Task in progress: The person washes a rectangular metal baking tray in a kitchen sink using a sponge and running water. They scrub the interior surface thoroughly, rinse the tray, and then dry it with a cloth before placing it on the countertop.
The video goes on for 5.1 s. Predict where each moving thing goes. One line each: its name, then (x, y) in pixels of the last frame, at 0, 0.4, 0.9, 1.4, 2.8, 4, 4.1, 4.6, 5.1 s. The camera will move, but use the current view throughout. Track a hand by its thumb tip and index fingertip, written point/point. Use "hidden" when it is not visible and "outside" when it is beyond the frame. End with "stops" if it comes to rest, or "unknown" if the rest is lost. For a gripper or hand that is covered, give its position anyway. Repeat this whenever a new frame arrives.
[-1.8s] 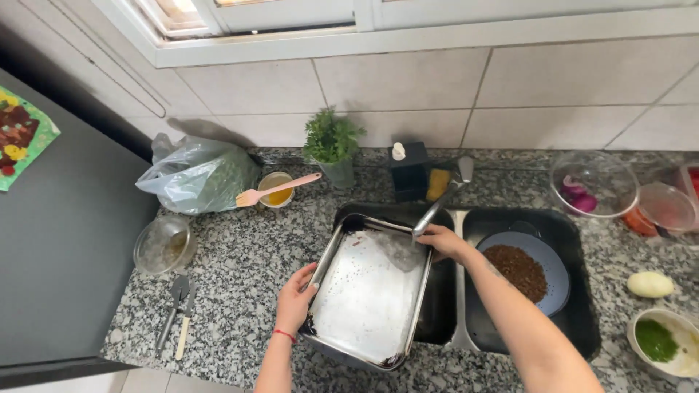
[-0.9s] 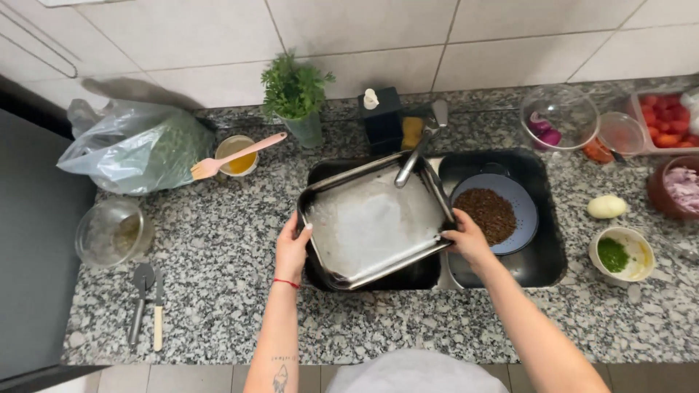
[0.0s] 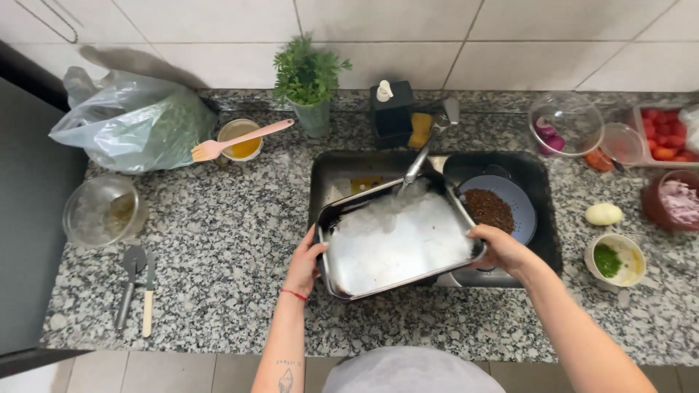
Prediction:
rectangular metal baking tray: (398, 237) (444, 229) (455, 239) (428, 238) (390, 216) (349, 212) (347, 210) (352, 250) (339, 225)
left hand: (328, 246)/(318, 225) (378, 222)/(377, 218) (410, 210)/(414, 196) (364, 198)/(369, 186) (321, 211)/(315, 194) (305, 211)/(285, 186) (295, 205)/(289, 181) (324, 239)/(316, 248) (265, 221)/(262, 226)
right hand: (464, 236)/(470, 229) (494, 249)/(494, 246) (448, 281)/(492, 243) (473, 281)/(481, 259) (435, 236)/(439, 217) (396, 205)/(411, 191) (392, 198)/(408, 190) (390, 207)/(375, 217) (394, 194)/(385, 200)

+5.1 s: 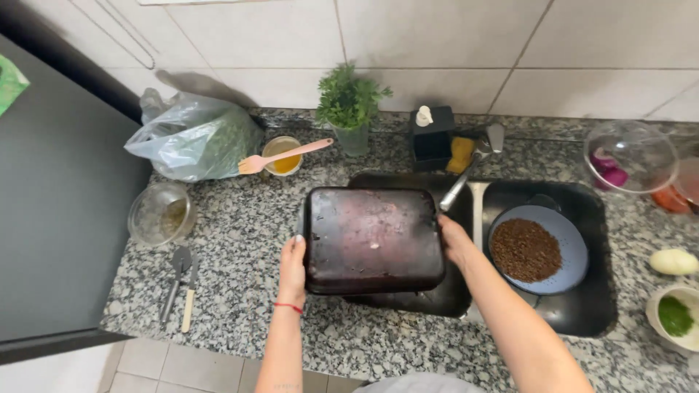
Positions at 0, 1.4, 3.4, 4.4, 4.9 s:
rectangular metal baking tray: (374, 240) (363, 247) hidden (279, 273) hidden
left hand: (302, 232)/(299, 235) (334, 278)/(332, 235) unknown
right hand: (432, 213)/(422, 218) (386, 225)/(376, 220) (445, 309)/(434, 295) (422, 299)/(404, 281) (537, 341)/(522, 322)

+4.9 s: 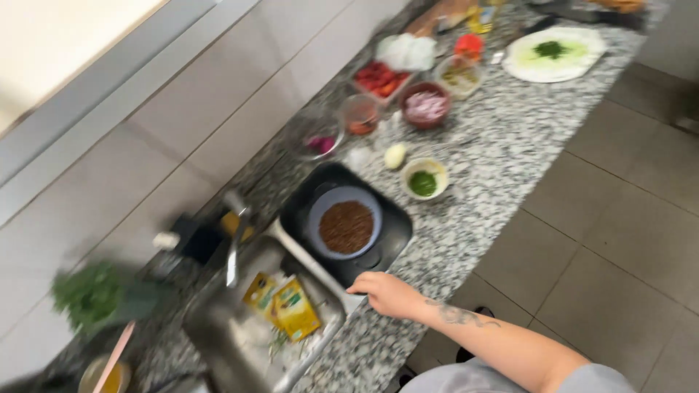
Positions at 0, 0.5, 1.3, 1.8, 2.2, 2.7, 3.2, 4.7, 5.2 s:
orange cloth: (623, 4) (623, 4) outside outside outside outside (582, 277) (266, 379) outside
right hand: (371, 292)/(351, 293) (636, 221)/(617, 213) outside outside outside outside (594, 273)/(558, 295) (265, 364)/(260, 357) outside

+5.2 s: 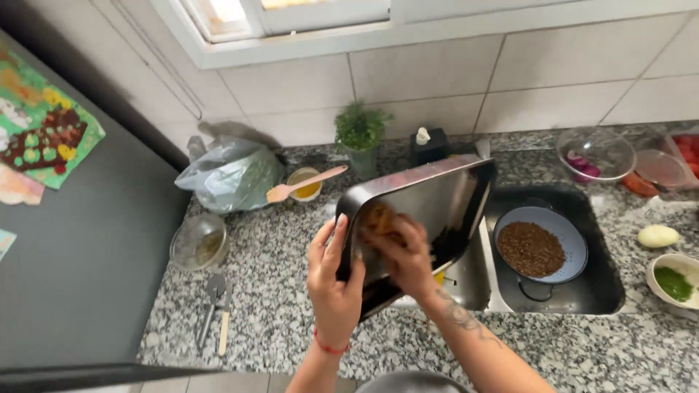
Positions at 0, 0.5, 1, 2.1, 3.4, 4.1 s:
rectangular metal baking tray: (417, 227) (412, 223) (406, 206) (396, 220) (390, 232) (455, 255)
orange cloth: (378, 223) (402, 202) (416, 217) (378, 190) hidden (399, 178)
left hand: (355, 254)/(343, 223) (347, 255)/(330, 225) (344, 260)/(340, 240) (334, 243)/(301, 214) (307, 288)/(280, 259) (349, 306)/(338, 272)
right hand: (378, 244)/(367, 233) (434, 219)/(408, 202) (422, 227)/(410, 228) (396, 222)/(373, 206) (417, 200)/(396, 201) (392, 224)/(375, 231)

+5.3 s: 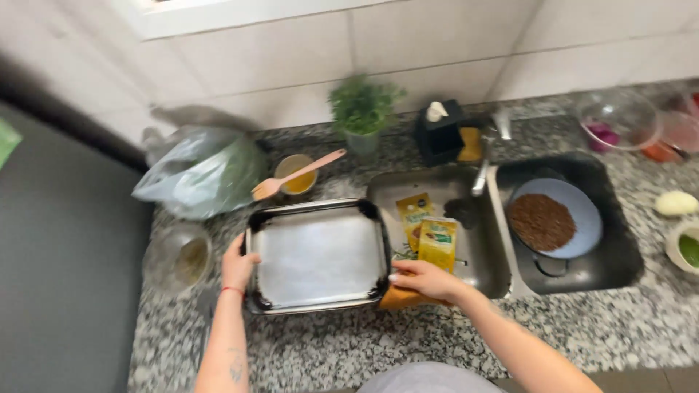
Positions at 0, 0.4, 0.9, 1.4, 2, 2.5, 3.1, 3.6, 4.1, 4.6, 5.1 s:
rectangular metal baking tray: (318, 257) (302, 247) stops
orange cloth: (406, 293) (425, 284) (478, 287) (500, 262) (439, 236) (464, 226) (429, 230) (469, 220) (465, 217) (454, 219) (462, 214)
left hand: (258, 258)/(244, 231) (252, 230)/(233, 211) (490, 148)/(502, 125) (517, 162)/(545, 125) (438, 219)/(438, 217) (455, 212)/(451, 206) (460, 202)/(462, 201) (457, 212)/(472, 205) (448, 219)/(447, 211) (452, 193)/(452, 191) (440, 203)/(443, 202)
right hand: (393, 281)/(388, 264) (419, 266)/(412, 262) (473, 267)/(471, 265) (496, 248)/(493, 247) (437, 204)/(440, 209) (468, 204)/(462, 202) (462, 211)/(459, 209) (474, 201)/(471, 206) (480, 196)/(474, 197) (451, 218)/(458, 205) (476, 188)/(467, 191)

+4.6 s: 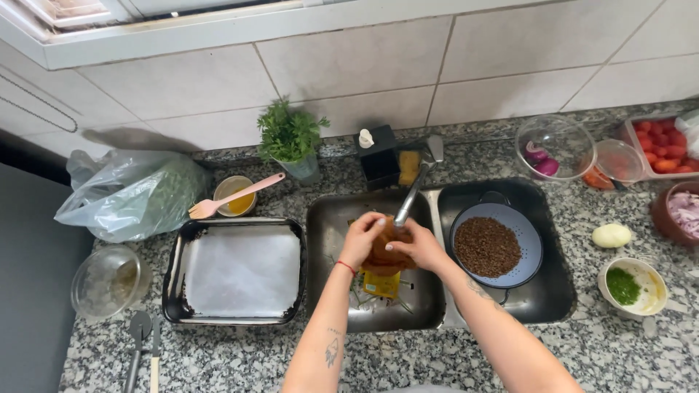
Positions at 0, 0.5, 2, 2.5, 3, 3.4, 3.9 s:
orange cloth: (387, 247) (395, 241) (390, 255) (403, 240) (394, 237) (391, 238) (389, 247)
left hand: (385, 220)/(387, 218) (374, 230)/(377, 229) (400, 236)/(396, 228) (368, 251)/(369, 243) (396, 261)/(394, 218) (392, 254)/(392, 227) (382, 279)/(381, 257)
right hand: (382, 246)/(392, 232) (408, 216)/(402, 218) (402, 238)/(397, 227) (437, 211)/(430, 213) (393, 227)/(404, 217) (380, 266)/(391, 217) (374, 262)/(370, 252)

